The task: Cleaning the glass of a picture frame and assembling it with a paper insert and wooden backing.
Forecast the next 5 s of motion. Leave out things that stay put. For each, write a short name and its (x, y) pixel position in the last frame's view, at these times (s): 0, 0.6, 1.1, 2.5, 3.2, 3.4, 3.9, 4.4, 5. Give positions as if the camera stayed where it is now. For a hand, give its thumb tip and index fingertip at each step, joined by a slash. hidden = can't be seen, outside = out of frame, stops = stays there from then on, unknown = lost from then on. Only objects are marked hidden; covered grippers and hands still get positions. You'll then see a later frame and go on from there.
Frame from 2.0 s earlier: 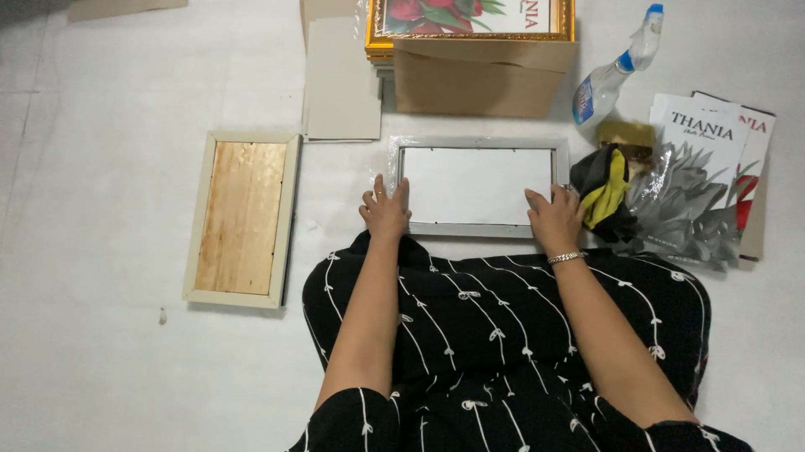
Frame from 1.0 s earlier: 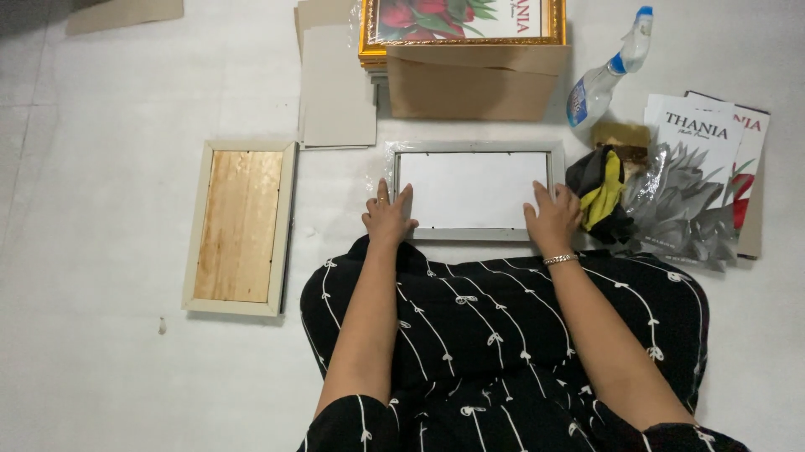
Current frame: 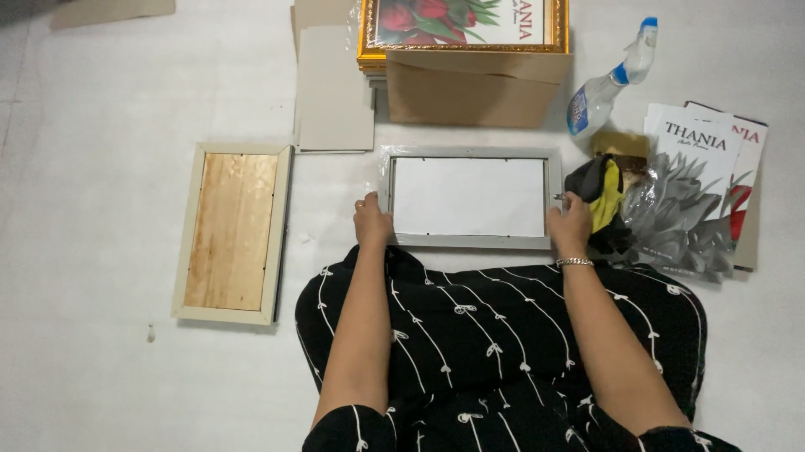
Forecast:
black and yellow cloth: (597, 200) (639, 196) (684, 209) stops
clear plastic film: hidden hidden (577, 211) (549, 171) (478, 233) (478, 221) (466, 212) (467, 207) (462, 202)
left hand: (389, 214)/(374, 196) (389, 218)/(369, 201) (391, 218)/(375, 204) (388, 218)/(375, 204) (428, 223)/(424, 213) (432, 227)/(429, 203) (422, 227)/(415, 203) (407, 218)/(402, 189) (417, 227)/(413, 194)
right hand: (554, 210)/(567, 195) (587, 191)/(595, 170) (602, 207)/(629, 202) (551, 208)/(542, 196) (538, 224)/(531, 215) (535, 215)/(531, 208) (528, 217)/(529, 197) (529, 213)/(540, 187) (488, 228)/(500, 197)

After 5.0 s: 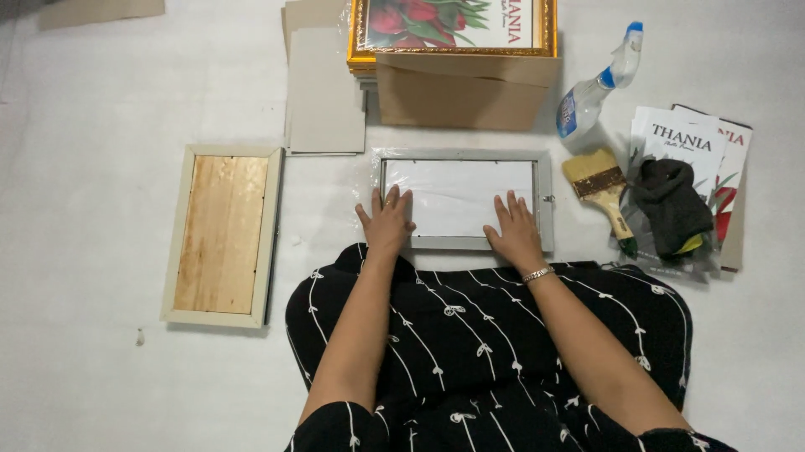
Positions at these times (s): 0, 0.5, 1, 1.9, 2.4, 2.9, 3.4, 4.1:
wooden backing board: (464, 92) (464, 92) (464, 92) (463, 99) (488, 167) (499, 177) (533, 195) (501, 198)
left hand: (413, 227)/(409, 194) (411, 227)/(406, 189) (407, 222)/(395, 194) (398, 200)/(391, 191) (403, 177)/(405, 181) (416, 196)/(412, 190) (406, 212)/(396, 186) (402, 217)/(394, 186)
right hand: (484, 228)/(496, 197) (498, 215)/(510, 189) (500, 167)/(499, 167) (512, 101)/(513, 64) (524, 185)/(502, 182) (585, 177)/(594, 178) (610, 197)/(610, 192) (568, 205)/(575, 202)

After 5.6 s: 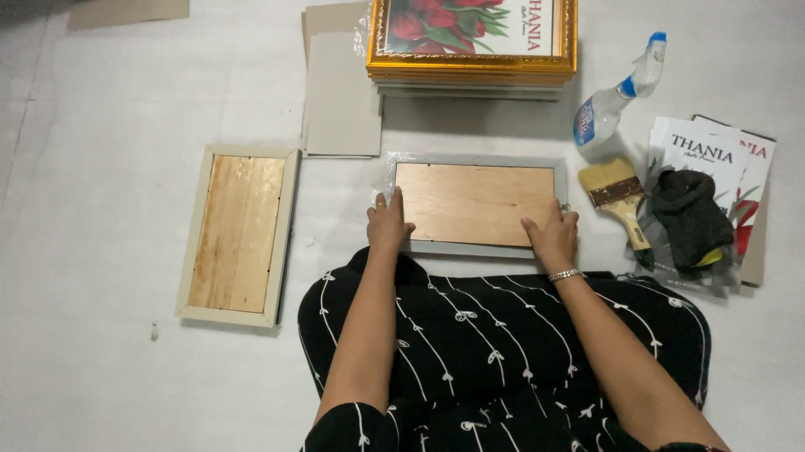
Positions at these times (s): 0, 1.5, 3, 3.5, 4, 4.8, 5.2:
left hand: (413, 227)/(396, 190) (492, 258)/(501, 248) (442, 227)/(412, 198) (409, 204)/(393, 187) (401, 221)/(380, 197) (385, 215)/(359, 213) (378, 194)/(363, 182)
right hand: (522, 220)/(554, 202) (523, 243)/(528, 210) (519, 226)/(529, 204) (523, 225)/(533, 203) (547, 221)/(563, 198) (545, 217)/(562, 208) (543, 222)/(560, 211)

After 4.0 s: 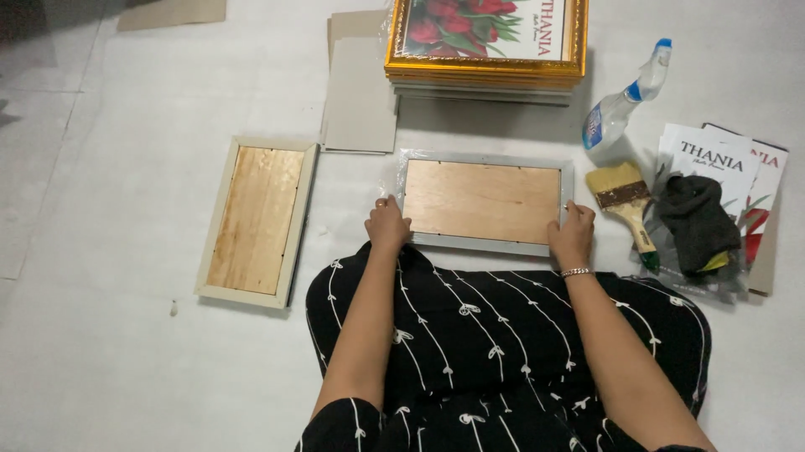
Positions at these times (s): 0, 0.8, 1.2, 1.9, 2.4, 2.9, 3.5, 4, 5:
gray picture frame: (484, 203) (479, 191) (478, 190) (479, 196) (473, 198) stops
left hand: (409, 221)/(390, 197) (395, 216)/(370, 213) (389, 196)/(374, 184) (401, 215)/(374, 188) (389, 217)/(374, 192) (410, 231)/(392, 215) (423, 233)/(420, 201) stops
right hand: (553, 225)/(569, 202) (552, 222)/(569, 214) (549, 226)/(567, 216) (550, 222)/(571, 202) (549, 222)/(563, 210) (546, 228)/(558, 220) (507, 242)/(514, 228) (502, 242)/(508, 234) (501, 238)/(508, 237)

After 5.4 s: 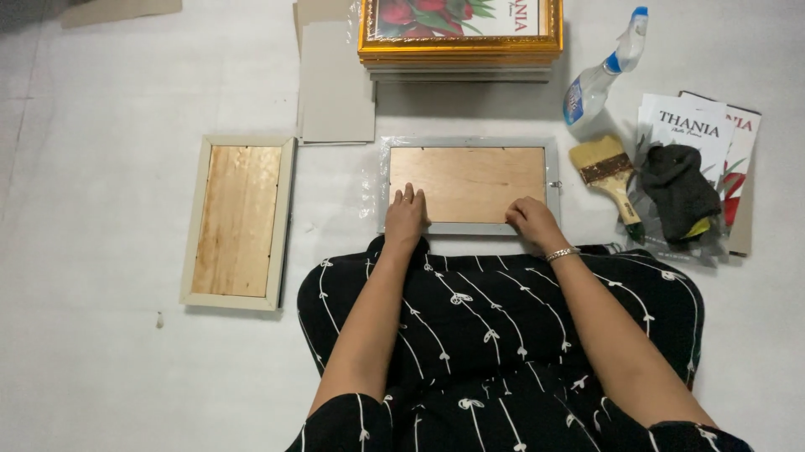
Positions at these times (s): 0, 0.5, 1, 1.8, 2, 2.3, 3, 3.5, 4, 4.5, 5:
wide paintbrush: (609, 177) (609, 177) (609, 177) (609, 177) (609, 177) (605, 179) (634, 169) (583, 196) (547, 165) (530, 140) (506, 124)
left hand: (427, 223)/(420, 191) (428, 223)/(420, 191) (445, 239)/(424, 189) (443, 237)/(423, 187) (445, 239)/(425, 188) (439, 237)/(419, 186) (438, 238)/(418, 186) (444, 237)/(422, 186) stops
right hand: (505, 212)/(510, 216) (499, 202)/(503, 206) (429, 183)/(431, 146) (426, 188)/(423, 150) (482, 165)/(497, 133) (616, 220)/(638, 210) (666, 162)/(684, 156) (586, 188)/(579, 180) (544, 156)/(542, 148) (538, 143)/(531, 133) (509, 131)/(509, 117)

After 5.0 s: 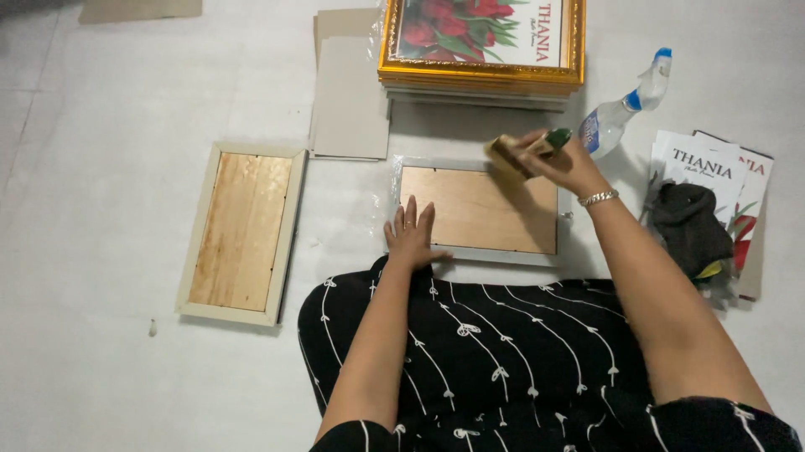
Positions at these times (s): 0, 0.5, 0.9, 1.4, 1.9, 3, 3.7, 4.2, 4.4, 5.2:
wide paintbrush: (521, 153) (500, 149) (448, 203) (426, 216) (425, 226) (581, 187) (514, 234) (580, 217) (571, 154) (420, 144)
left hand: (450, 255)/(431, 204) (391, 214)/(334, 220) (391, 216)/(335, 220) (393, 216)/(336, 221) (394, 212)/(338, 218) (389, 220)/(331, 221) (386, 212)/(329, 216) stops
right hand: (522, 159)/(522, 145) (494, 161)/(495, 155) (449, 204)/(445, 192) (426, 217)/(421, 207) (426, 226)/(422, 218) (566, 193)/(590, 203) (518, 247)/(515, 237) (579, 218)/(573, 209) (567, 167)/(577, 169) (417, 148)/(423, 137)

